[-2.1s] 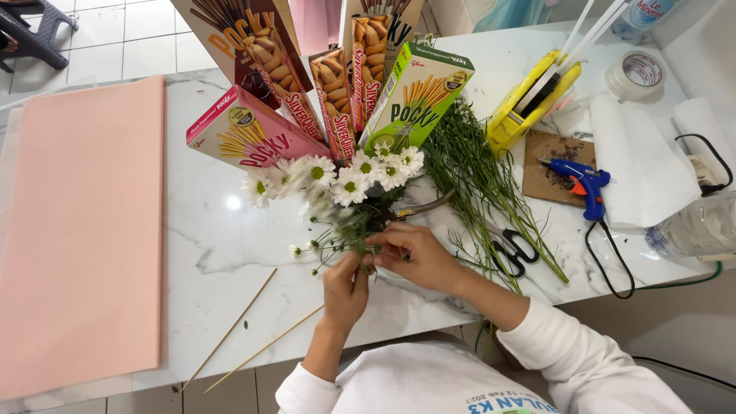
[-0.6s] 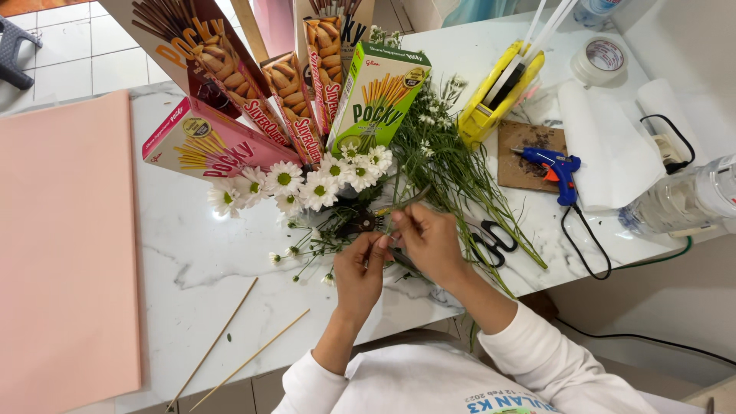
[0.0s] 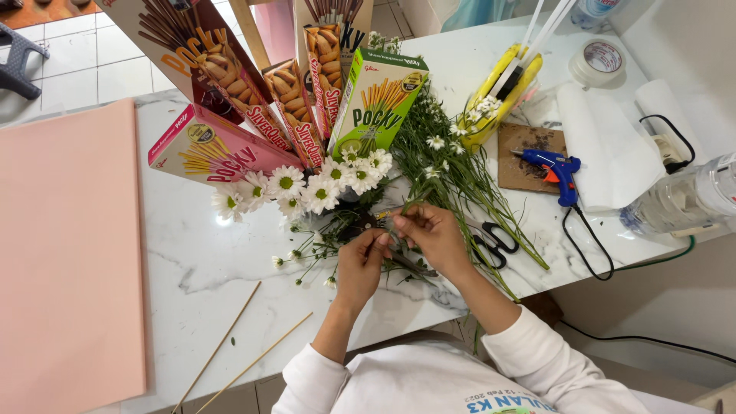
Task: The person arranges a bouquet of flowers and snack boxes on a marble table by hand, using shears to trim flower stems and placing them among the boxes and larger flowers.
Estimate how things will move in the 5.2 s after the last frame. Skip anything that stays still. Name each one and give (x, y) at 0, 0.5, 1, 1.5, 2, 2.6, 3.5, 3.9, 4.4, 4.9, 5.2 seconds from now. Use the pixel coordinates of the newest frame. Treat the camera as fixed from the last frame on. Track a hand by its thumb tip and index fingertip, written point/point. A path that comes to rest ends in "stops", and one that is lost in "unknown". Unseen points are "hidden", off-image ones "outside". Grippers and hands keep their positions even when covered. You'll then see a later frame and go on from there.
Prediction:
small white flower sprig: (446, 149) (417, 146) (473, 126) (472, 147) (473, 159) (471, 143) (445, 138) (442, 131) (426, 130) (420, 133) (420, 140)
left hand: (384, 233)/(393, 241) (380, 233)/(391, 243) (325, 224)/(330, 225) (319, 217)/(300, 198) stops
right hand: (397, 219)/(398, 223) (386, 228)/(389, 238) (390, 165)/(386, 167) (389, 170)/(385, 171) (385, 181)/(381, 182) (390, 180)/(384, 192) (379, 180)/(383, 202) (379, 179)/(376, 192) (375, 182)/(374, 176) (372, 187)/(370, 185) (373, 183)/(373, 186)

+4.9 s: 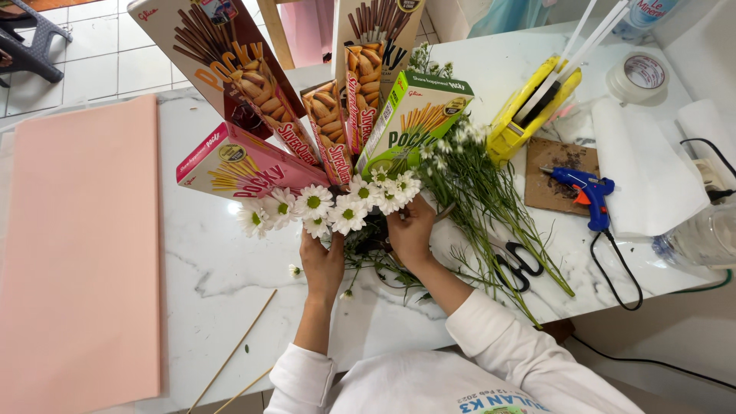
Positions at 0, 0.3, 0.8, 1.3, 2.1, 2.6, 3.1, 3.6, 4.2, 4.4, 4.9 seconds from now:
small white flower sprig: (451, 149) (451, 157) (449, 168) (442, 161) (442, 151) stops
bunch of green flower stems: (477, 193) (477, 193) (477, 193) (477, 193) (476, 169) (483, 128) (473, 146) (474, 155) stops
left hand: (335, 231)/(319, 211) (335, 231)/(320, 211) (334, 231)/(321, 211) (340, 239)/(307, 222) (412, 244)/(417, 239) (453, 231)/(456, 214) (471, 231)/(472, 211) (477, 239)/(477, 211) (475, 234)/(473, 205) (478, 232)/(473, 205) (465, 222)/(462, 212)
right hand: (394, 199)/(392, 196) (395, 196)/(395, 198) (391, 199)/(390, 195) (391, 196)/(392, 191) (486, 224)/(492, 215) (511, 209)/(502, 212) (512, 218)/(501, 223) (500, 218)/(501, 217) (505, 217)/(503, 219) (506, 220)/(494, 229) (501, 216)/(498, 220)

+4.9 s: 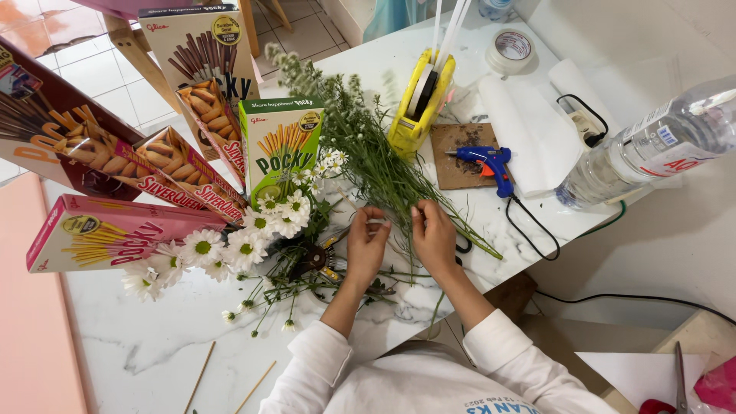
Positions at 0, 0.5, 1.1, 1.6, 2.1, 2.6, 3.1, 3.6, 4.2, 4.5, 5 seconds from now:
bunch of green flower stems: (374, 159) (366, 153) (369, 156) (369, 156) (378, 167) (382, 177) stops
small white flower sprig: hidden hidden (421, 141) (364, 163) (329, 189) (374, 158) (391, 148) (359, 145) (372, 135) (361, 171) (228, 297)
thin green budding sprig: hidden hidden hidden hidden hidden (502, 159) (463, 164) (400, 176) (385, 199) (366, 223) (255, 361)
left hand: (386, 222)/(382, 213) (382, 214)/(365, 203) (382, 213)/(375, 201) (372, 220)/(385, 233) (341, 230)/(353, 249) (386, 216)/(399, 211) (397, 204)/(400, 200) (382, 206)/(398, 204) (390, 216)/(395, 224) (386, 242)/(393, 246) (317, 303)/(314, 303)
right hand: (415, 208)/(416, 213) (394, 201)/(393, 203) (390, 201)/(388, 201) (385, 260)/(390, 266) (400, 206)/(401, 207) (440, 220)/(429, 231) (455, 213)/(438, 225) (418, 227)/(410, 226) (410, 233)/(402, 238) (434, 219)/(434, 202) (347, 262)/(326, 256)

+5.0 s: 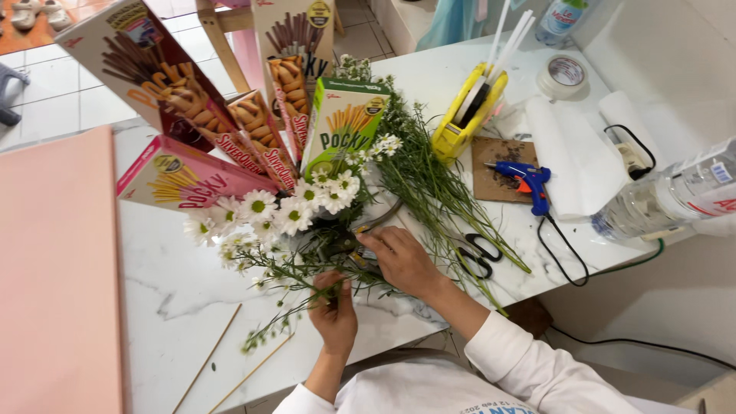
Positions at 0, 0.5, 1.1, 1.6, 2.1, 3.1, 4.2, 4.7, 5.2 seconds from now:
pruning shears: (353, 243) (353, 243) (353, 253) (364, 281) (362, 279) (334, 301) (331, 294) (334, 252) (327, 249)
small white flower sprig: (265, 260) (203, 276) (164, 268) (168, 260) (172, 252) (156, 270) (147, 289) (177, 288) (216, 284)
thin green budding sprig: (279, 323) (200, 335) (172, 311) (172, 300) (179, 292) (179, 304) (183, 313) (194, 306) (272, 291)
left hand: (343, 281)/(341, 280) (287, 292)/(287, 294) (268, 279)/(262, 284) (268, 271)/(260, 278) (272, 269)/(263, 275) (253, 264)/(249, 270) (259, 261)/(257, 264) (284, 269)/(282, 276) (323, 282)/(313, 270)
right hand: (377, 247)/(359, 238) (374, 220)/(383, 225) (362, 283)/(359, 237) (357, 275)/(369, 290) (355, 269)/(364, 285) (319, 291)/(331, 306) (323, 283)/(330, 300) (343, 272)/(339, 236) (342, 269)/(338, 266)

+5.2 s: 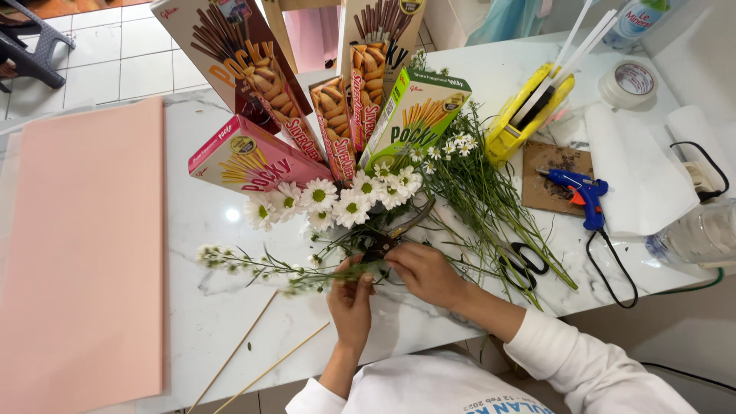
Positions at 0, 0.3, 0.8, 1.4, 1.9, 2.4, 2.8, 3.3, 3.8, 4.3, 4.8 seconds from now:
snack box and daisy bouquet: (337, 144) (337, 144) (337, 144) (337, 144) (337, 144) (337, 144) (337, 144) (337, 144) (332, 147) (368, 142) (358, 170)
small white flower sprig: (265, 266) (527, 229) (489, 154) (315, 247) (314, 262) (331, 271) (326, 273) (483, 105) (434, 113) (448, 187) (453, 171)
thin green budding sprig: (316, 277) (306, 261) (282, 224) hidden hidden hidden hidden hidden hidden hidden hidden
left hand: (368, 274)/(358, 260) (379, 278)/(359, 305) (345, 226)/(321, 259) (372, 277)/(371, 260) (361, 287)/(364, 277) (325, 273)/(317, 288) (353, 289)/(357, 305) (358, 257)/(323, 234) (394, 238)/(354, 211) (386, 216)/(326, 187) (373, 219)/(338, 208)
right hand: (390, 263)/(386, 260) (413, 226)/(405, 221) (372, 151)/(368, 150) (379, 281)/(386, 280) (396, 279)/(385, 276) (424, 235)/(423, 210) (391, 303)/(380, 303) (427, 171)/(425, 182) (405, 182)/(408, 183) (398, 205)/(396, 183) (384, 240)/(371, 236)

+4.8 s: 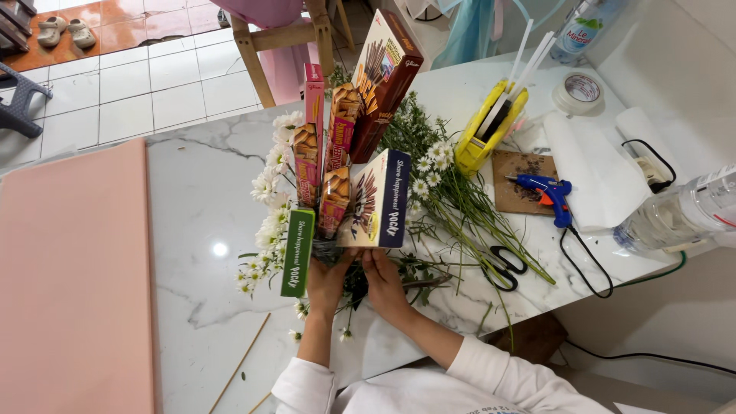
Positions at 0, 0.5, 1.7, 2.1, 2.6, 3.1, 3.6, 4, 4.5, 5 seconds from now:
snack box and daisy bouquet: (333, 190) (326, 180) (297, 186) stops
small white flower sprig: (423, 184) (442, 205) (344, 196) (320, 183) (304, 171) (235, 174) (242, 177) (234, 176) (245, 172) (238, 171)
left hand: (354, 236)/(320, 229) (350, 237)/(326, 226) (312, 238)/(266, 224) (309, 234)/(271, 220) (307, 237)/(280, 221) (305, 241)/(287, 224) stops
right hand: (366, 255)/(353, 251) (379, 236)/(368, 235) (308, 206)/(310, 223) (315, 214)/(316, 207) (310, 218)/(307, 204) (305, 212)/(300, 201) (298, 205)/(301, 212) (301, 210)/(299, 212) (300, 208)/(310, 223) (302, 212)/(311, 224)

